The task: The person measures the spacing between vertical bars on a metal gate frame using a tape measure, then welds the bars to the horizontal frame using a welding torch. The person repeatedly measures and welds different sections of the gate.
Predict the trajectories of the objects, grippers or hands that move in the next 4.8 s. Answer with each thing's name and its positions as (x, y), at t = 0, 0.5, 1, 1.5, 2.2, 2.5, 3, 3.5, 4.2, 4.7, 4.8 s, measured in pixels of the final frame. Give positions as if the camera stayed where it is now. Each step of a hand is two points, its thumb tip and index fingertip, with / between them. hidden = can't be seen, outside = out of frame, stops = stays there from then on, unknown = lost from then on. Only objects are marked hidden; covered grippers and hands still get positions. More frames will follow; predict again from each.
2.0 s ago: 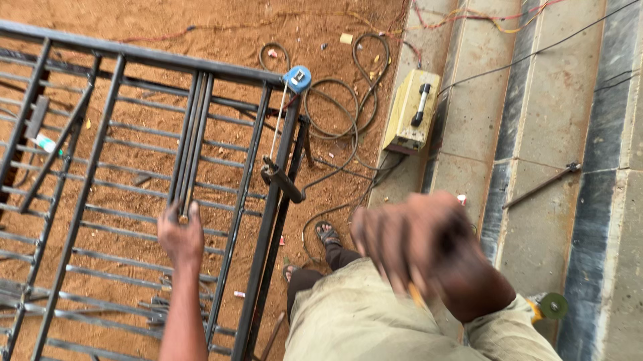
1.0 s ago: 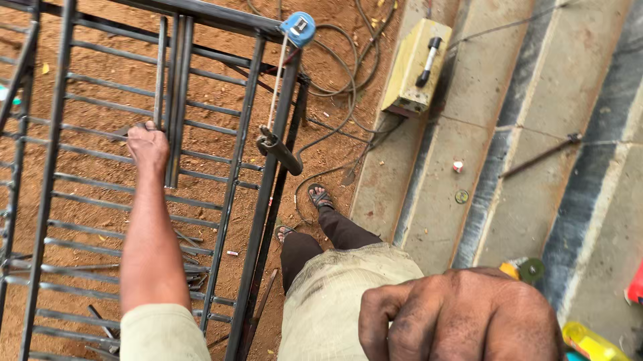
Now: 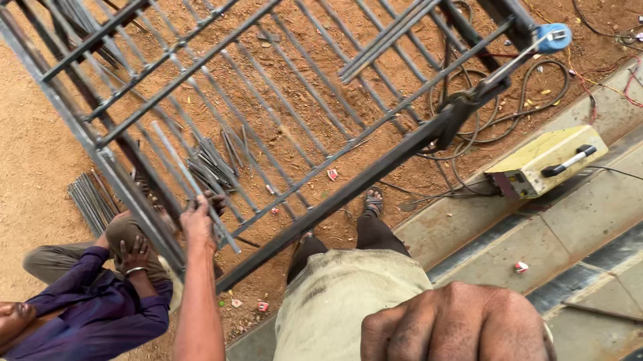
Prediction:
short square steel bar: (196, 188) (147, 224) (147, 238) (161, 246) (182, 195) (207, 178) (215, 197) (185, 237) (166, 249) (190, 237) (204, 229)
blue tape measure: (552, 37) (552, 37) (552, 37) (552, 37) (552, 37) (552, 37) (552, 37) (484, 107) (388, 206) (264, 224) (255, 226)
left hand: (202, 196)/(211, 193) (202, 193)/(208, 191) (203, 201)/(208, 199) (201, 199)/(205, 199) (216, 199)/(217, 197) (221, 207)/(220, 201) (245, 235)/(233, 218) (261, 214)/(257, 207) (258, 195)/(255, 188) (263, 204)/(259, 211) (268, 206)/(267, 212)
right hand: outside outside (386, 290)/(394, 285) (369, 343)/(374, 337) (424, 262)/(428, 256) (503, 171)/(514, 167) (536, 59)/(580, 33) (552, 57)/(574, 49) (422, 190)/(408, 176) (278, 223)/(274, 200) (272, 225)/(265, 205)

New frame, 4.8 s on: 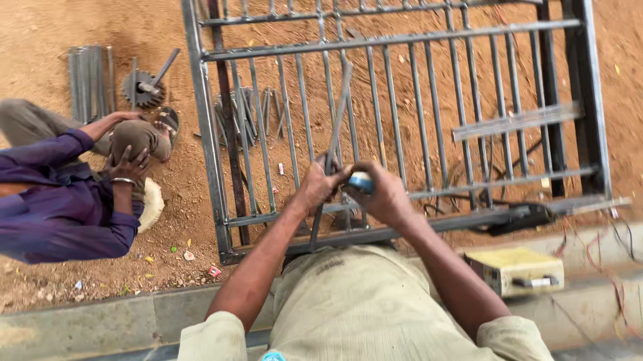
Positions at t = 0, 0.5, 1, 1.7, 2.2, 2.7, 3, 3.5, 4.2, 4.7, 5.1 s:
short square steel bar: (331, 155) (291, 110) (319, 123) (326, 121) (325, 113) (323, 117) (325, 117) (330, 118) (330, 116) (334, 116) (328, 112)
blue tape measure: (360, 183) (457, 163) (465, 129) (448, 114) (449, 120) (448, 122) (447, 123) (446, 125) (435, 107) (313, 52) (360, 48)
left hand: (350, 171)/(337, 173) (295, 113)/(304, 124) (322, 125)/(328, 130) (329, 126)/(335, 132) (328, 118)/(333, 121) (328, 122)/(334, 127) (328, 121)/(335, 126) (333, 123)/(338, 128) (333, 123)/(338, 128) (335, 118)/(341, 121) (331, 119)/(338, 122)
right hand: (346, 190)/(355, 168) (446, 172)/(446, 160) (453, 136)/(459, 125) (440, 126)/(443, 113) (438, 130)/(444, 120) (437, 131)/(443, 120) (436, 133)/(441, 122) (435, 137)/(440, 126) (423, 120)/(426, 111) (309, 61)/(309, 61) (354, 61)/(354, 55)

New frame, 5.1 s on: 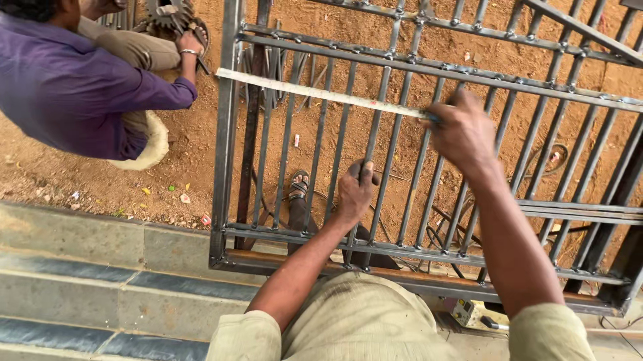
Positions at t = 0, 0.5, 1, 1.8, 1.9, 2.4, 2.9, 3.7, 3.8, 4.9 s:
blue tape measure: (438, 118) (487, 115) (475, 114) (468, 111) (470, 111) (477, 117) (479, 117) (473, 115) stops
left hand: (370, 167)/(375, 169) (373, 169)/(377, 175) (373, 168)/(377, 169) (379, 170)/(381, 174) stops
right hand: (423, 120)/(426, 111) (471, 120)/(473, 114) (466, 117)/(464, 112) (457, 115)/(455, 112) (458, 116)/(456, 111) (470, 124)/(467, 117) (471, 124)/(469, 116) (461, 119)/(463, 113) stops

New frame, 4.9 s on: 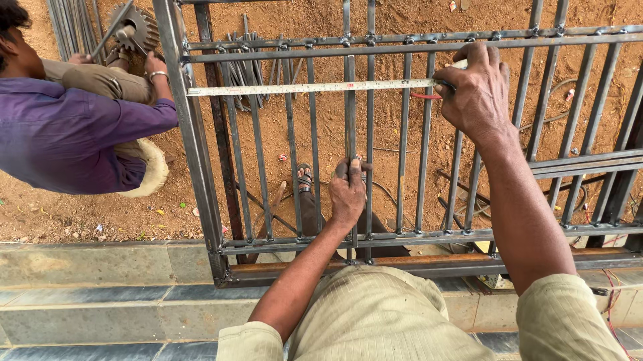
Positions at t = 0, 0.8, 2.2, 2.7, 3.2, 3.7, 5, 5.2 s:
blue tape measure: (449, 81) (450, 81) (468, 76) (462, 85) (423, 92) (428, 96) stops
right hand: (439, 88)/(439, 81) (438, 87)/(439, 80) (452, 84)/(450, 68) (461, 76)/(462, 67) (420, 82)/(425, 67) (354, 52)/(349, 45) stops

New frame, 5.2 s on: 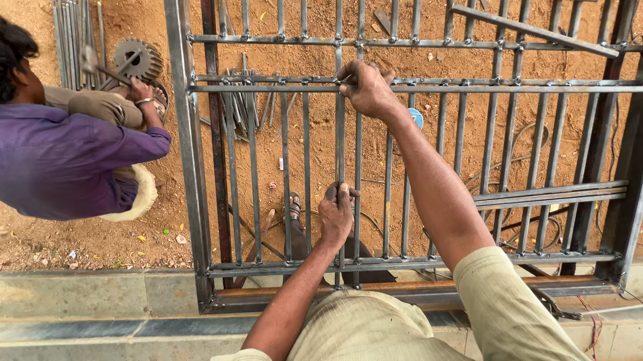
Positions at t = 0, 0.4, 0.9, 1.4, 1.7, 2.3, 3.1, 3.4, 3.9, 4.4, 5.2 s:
short square steel bar: (342, 179) (340, 184) (323, 188) (338, 186) (337, 180) (339, 181) (340, 181) (318, 180) (344, 167) (336, 170) (338, 170)
black welding electrode holder with rod: (545, 303) (545, 303) (545, 303) (545, 303) (545, 303) (545, 303) (545, 303) (545, 303) (520, 290) (517, 283) (591, 331)
left hand: (346, 187)/(352, 190) (344, 189)/(352, 195) (330, 195)/(335, 198) (342, 188)/(351, 196) (340, 188)/(347, 190) (343, 187)/(350, 186) (347, 191)/(356, 195) (333, 190)/(338, 194) (348, 176)/(353, 179) (342, 173)/(345, 176) (342, 176)/(347, 178)
right hand: (341, 91)/(340, 81) (374, 81)/(372, 69) (484, 275)/(492, 268) (362, 99)/(361, 84) (342, 88)/(338, 81) (340, 91)/(337, 83) (369, 89)/(372, 68) (453, 243)/(457, 238) (506, 282)/(518, 294) (506, 277)/(517, 283) outside/(578, 331)

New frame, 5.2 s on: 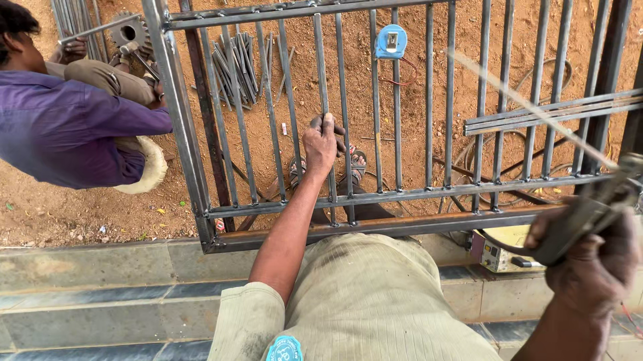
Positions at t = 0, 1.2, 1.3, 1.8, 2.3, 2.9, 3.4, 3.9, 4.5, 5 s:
black welding electrode holder with rod: (585, 216) (375, 56) (367, 50) (357, 49) (358, 51) (359, 54) (358, 53) (359, 58) (460, 110) (526, 255)
right hand: (595, 246)/(576, 226) (362, 120)/(406, 52) (356, 113)/(400, 46) (353, 113)/(389, 49) (356, 113)/(395, 51) (355, 117)/(388, 57) (356, 116)/(389, 55) (353, 119)/(388, 58) (431, 138)/(484, 98) (506, 224)/(553, 260)

